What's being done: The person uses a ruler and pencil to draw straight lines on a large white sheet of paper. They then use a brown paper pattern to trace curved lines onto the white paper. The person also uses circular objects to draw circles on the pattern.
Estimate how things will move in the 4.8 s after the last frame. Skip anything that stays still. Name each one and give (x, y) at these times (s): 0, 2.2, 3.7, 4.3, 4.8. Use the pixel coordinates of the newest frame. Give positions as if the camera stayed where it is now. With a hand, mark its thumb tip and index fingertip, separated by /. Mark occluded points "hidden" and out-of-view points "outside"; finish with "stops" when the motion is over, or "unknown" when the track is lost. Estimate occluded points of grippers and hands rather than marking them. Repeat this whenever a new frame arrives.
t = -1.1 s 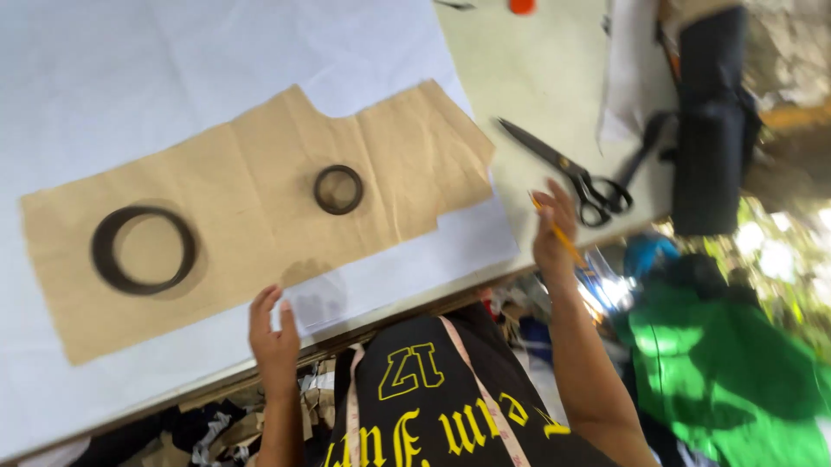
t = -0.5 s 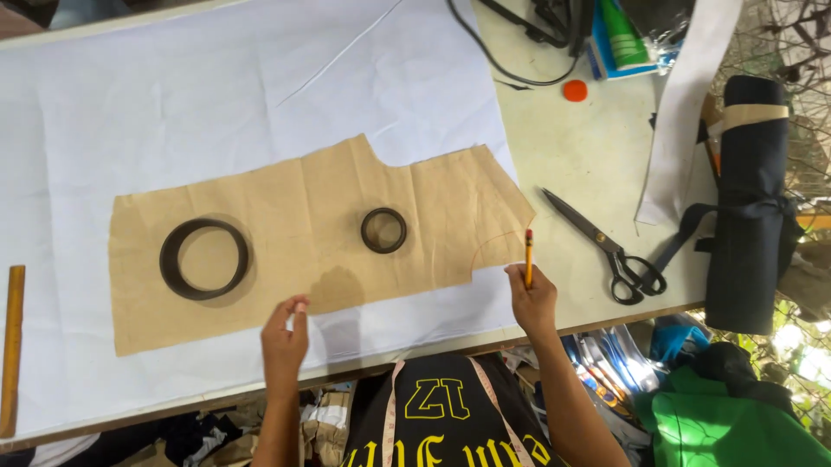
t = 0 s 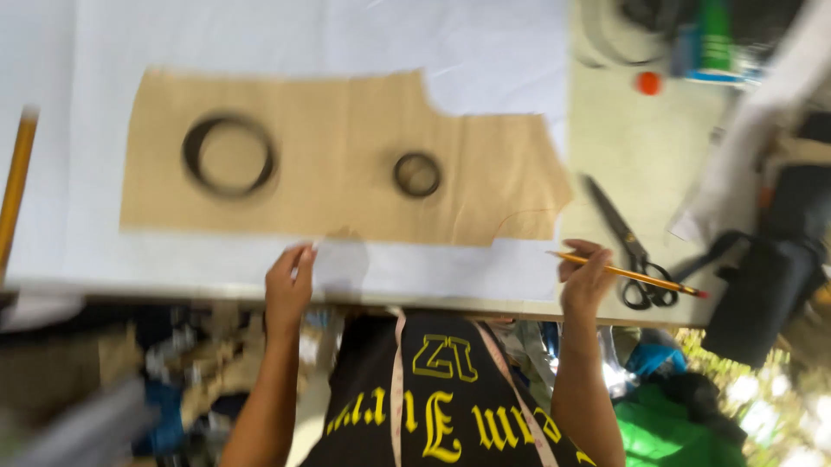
yellow pencil: (627, 274) (637, 278) (627, 210) stops
orange wooden ruler: (16, 192) hidden (395, 294) stops
black tailor's scissors: (631, 246) (624, 235) (646, 197) stops
left hand: (308, 250)/(313, 246) (153, 296)/(157, 289) (377, 356)/(377, 378) stops
right hand: (613, 253)/(567, 243) (638, 251)/(635, 233) (622, 189)/(640, 175) stops

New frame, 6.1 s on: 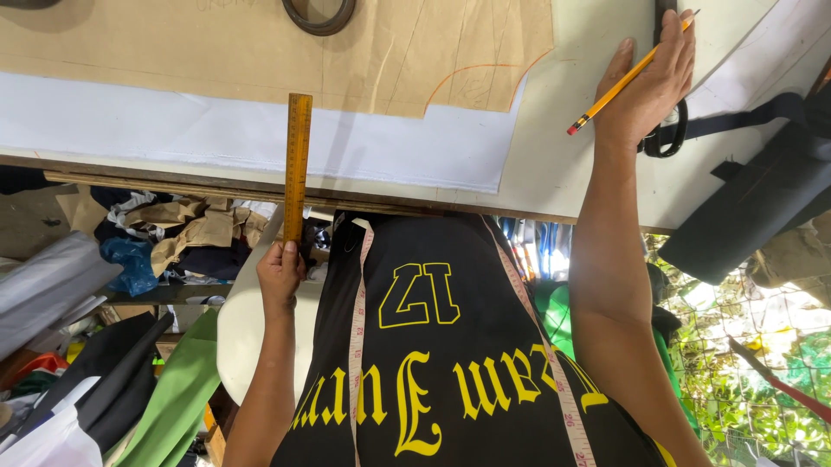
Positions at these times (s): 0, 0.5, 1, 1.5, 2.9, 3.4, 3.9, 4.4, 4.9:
yellow pencil: (631, 74) (632, 74) (633, 74) (634, 75) (633, 76) (633, 76) (637, 75) (686, 155) (450, 285)
orange wooden ruler: (296, 176) (297, 177) (298, 175) (297, 173) (300, 175) (299, 176) (299, 175) (300, 57) (392, 52)
black tailor's scissors: (666, 54) (667, 55) (668, 56) (669, 56) (668, 58) (668, 58) (672, 57) (679, 78) hidden
left hand: (292, 241)/(292, 263) (292, 241)/(293, 262) (292, 240)/(292, 261) (289, 239)/(291, 260) (292, 240)/(291, 261) (290, 240)/(290, 262) (290, 241)/(290, 262) (280, 171)/(289, 179) (272, 34)/(315, 21)
right hand: (635, 38)/(668, 14) (635, 39)/(669, 15) (637, 38)/(670, 15) (637, 39)/(671, 16) (636, 40)/(671, 15) (637, 39)/(673, 15) (641, 38)/(675, 15) (715, 100)/(742, 79) (488, 251)/(507, 242)

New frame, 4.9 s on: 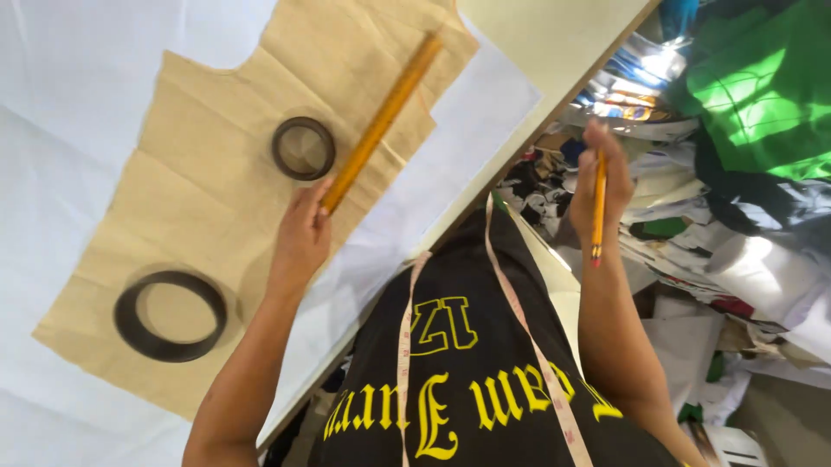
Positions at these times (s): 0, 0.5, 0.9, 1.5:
yellow pencil: (599, 201) (541, 267) (539, 280) (534, 281)
orange wooden ruler: (379, 127) (411, 120) (417, 117) (417, 113)
left hand: (322, 208)/(330, 172) (354, 189)/(366, 158) (359, 193)/(366, 163) (358, 184)/(368, 157)
right hand: (595, 147)/(601, 123) (532, 222)/(540, 197) (526, 238)/(536, 216) (521, 239)/(529, 218)

